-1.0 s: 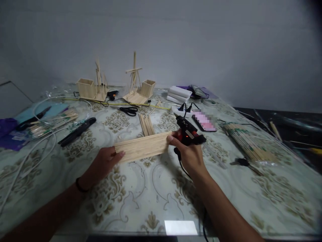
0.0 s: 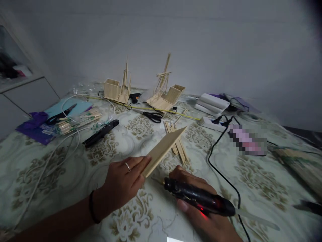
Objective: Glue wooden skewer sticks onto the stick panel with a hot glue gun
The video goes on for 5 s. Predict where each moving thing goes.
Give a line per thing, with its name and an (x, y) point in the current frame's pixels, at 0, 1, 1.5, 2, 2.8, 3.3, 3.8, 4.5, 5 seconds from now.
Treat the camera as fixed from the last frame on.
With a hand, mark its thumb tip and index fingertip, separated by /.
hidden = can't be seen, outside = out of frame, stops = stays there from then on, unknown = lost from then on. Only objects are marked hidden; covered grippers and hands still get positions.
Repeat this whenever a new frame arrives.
black hot glue gun: (197, 198) (198, 204) (199, 201) (201, 197) (202, 191) (203, 191) (206, 188) (207, 182) (210, 181)
right hand: (175, 199)/(181, 206) (169, 193)/(180, 207) (171, 189)/(182, 203) (174, 185)/(183, 200) (174, 181)/(180, 198) (175, 180)/(180, 196) (178, 177)/(185, 192) (177, 175)/(186, 189) (182, 172)/(185, 183)

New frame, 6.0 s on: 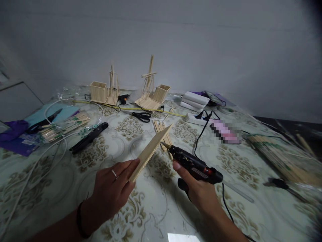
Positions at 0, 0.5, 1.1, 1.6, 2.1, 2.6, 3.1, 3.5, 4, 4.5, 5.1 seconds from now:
wooden stick panel: (149, 151) (150, 152) (150, 152) (150, 152) (151, 153) (151, 153) (150, 154) (151, 154) (152, 154) (153, 155) (154, 157)
black hot glue gun: (195, 166) (198, 164) (202, 163) (201, 165) (206, 163) (209, 162) (212, 159) (212, 159) (214, 158) (218, 156) (219, 155)

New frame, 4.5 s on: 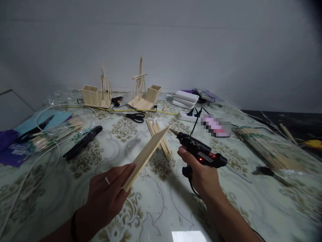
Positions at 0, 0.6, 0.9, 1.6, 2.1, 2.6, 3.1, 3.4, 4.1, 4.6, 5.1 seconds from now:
wooden stick panel: (145, 155) (146, 157) (146, 157) (130, 141) (143, 150) (159, 182) (150, 183) (149, 185) (147, 182) (145, 181) (142, 176)
black hot glue gun: (200, 151) (202, 149) (202, 149) (187, 149) (183, 147) stops
wooden skewer stick: hidden hidden hidden hidden hidden (167, 129) (156, 147) (154, 155) (151, 156) (150, 156) (147, 156)
left hand: (125, 178)/(133, 167) (125, 180)/(133, 168) (125, 180)/(134, 167) (114, 156)/(113, 168) (120, 160)/(122, 169) (127, 169)/(130, 172) (120, 163)/(124, 142) (117, 161)/(120, 142) (116, 159)/(120, 144) (115, 160)/(119, 145) (112, 156)/(115, 144)
right hand: (178, 147)/(178, 153) (181, 146)/(180, 148) (181, 145)/(180, 149) (197, 155)/(190, 147) (168, 151)/(170, 155) (178, 143)/(179, 147) (178, 161)/(184, 166) (177, 165)/(185, 174) (178, 164)/(185, 175) (177, 164)/(182, 175) (178, 166)/(173, 170)

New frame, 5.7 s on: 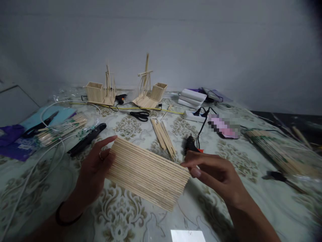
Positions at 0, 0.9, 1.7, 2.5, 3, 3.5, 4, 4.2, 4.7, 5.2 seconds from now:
wooden stick panel: (146, 173) (144, 174) (144, 173) (142, 173) (138, 164) (137, 161) (138, 162) (136, 160) (129, 153) hidden
left hand: (115, 152)/(115, 140) (113, 150)/(113, 138) (112, 150)/(113, 138) (111, 150)/(111, 138) (108, 147)/(108, 135) (108, 146)/(108, 134) (110, 145)/(111, 135) (108, 144)/(107, 133) (102, 140)/(99, 129) unknown
right hand: (190, 168)/(181, 170) (189, 169)/(178, 168) (188, 167)/(175, 166) (185, 168)/(173, 164) (189, 159)/(173, 158) (173, 166)/(176, 176) (183, 164)/(181, 173) (179, 162)/(178, 171) (166, 180)/(169, 189) (176, 156)/(177, 170)

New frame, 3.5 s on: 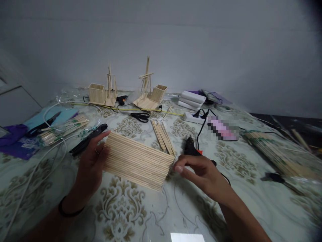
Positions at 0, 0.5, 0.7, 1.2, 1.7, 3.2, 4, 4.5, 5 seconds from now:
wooden stick panel: (138, 161) (138, 161) (136, 160) (130, 153) hidden (138, 165) (138, 164) (137, 161) (137, 161)
left hand: (110, 145)/(110, 134) (112, 145)/(112, 135) (109, 144)/(109, 133) (104, 139)/(101, 129) unknown
right hand: (173, 166)/(176, 176) (182, 163)/(181, 173) (179, 162)/(177, 171) (166, 179)/(169, 189) (176, 156)/(177, 170) (173, 161)/(171, 160) (172, 158)/(169, 154) (171, 158)/(166, 145) (173, 158)/(167, 144)

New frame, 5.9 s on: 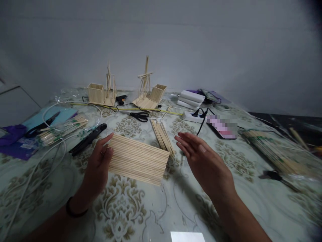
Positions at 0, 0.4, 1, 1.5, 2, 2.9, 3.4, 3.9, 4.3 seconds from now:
wooden stick panel: (137, 160) (138, 162) (137, 163) (139, 155) (134, 154) (141, 161) (142, 156) (151, 146) (147, 148)
left hand: (114, 146)/(113, 136) (117, 147)/(115, 136) (114, 146)/(113, 137) (115, 144)/(114, 134) (188, 192)/(190, 181) (177, 150)/(173, 152) (134, 142)/(132, 148) (103, 141)/(102, 145) (106, 141)/(110, 151)
right hand: (197, 144)/(186, 136) (211, 138)/(185, 142) (175, 150)/(161, 154) (159, 162)/(162, 170) (162, 171)/(163, 171) (157, 164)/(158, 170) (163, 160)/(167, 170) (177, 151)/(171, 153) (173, 153)/(167, 154)

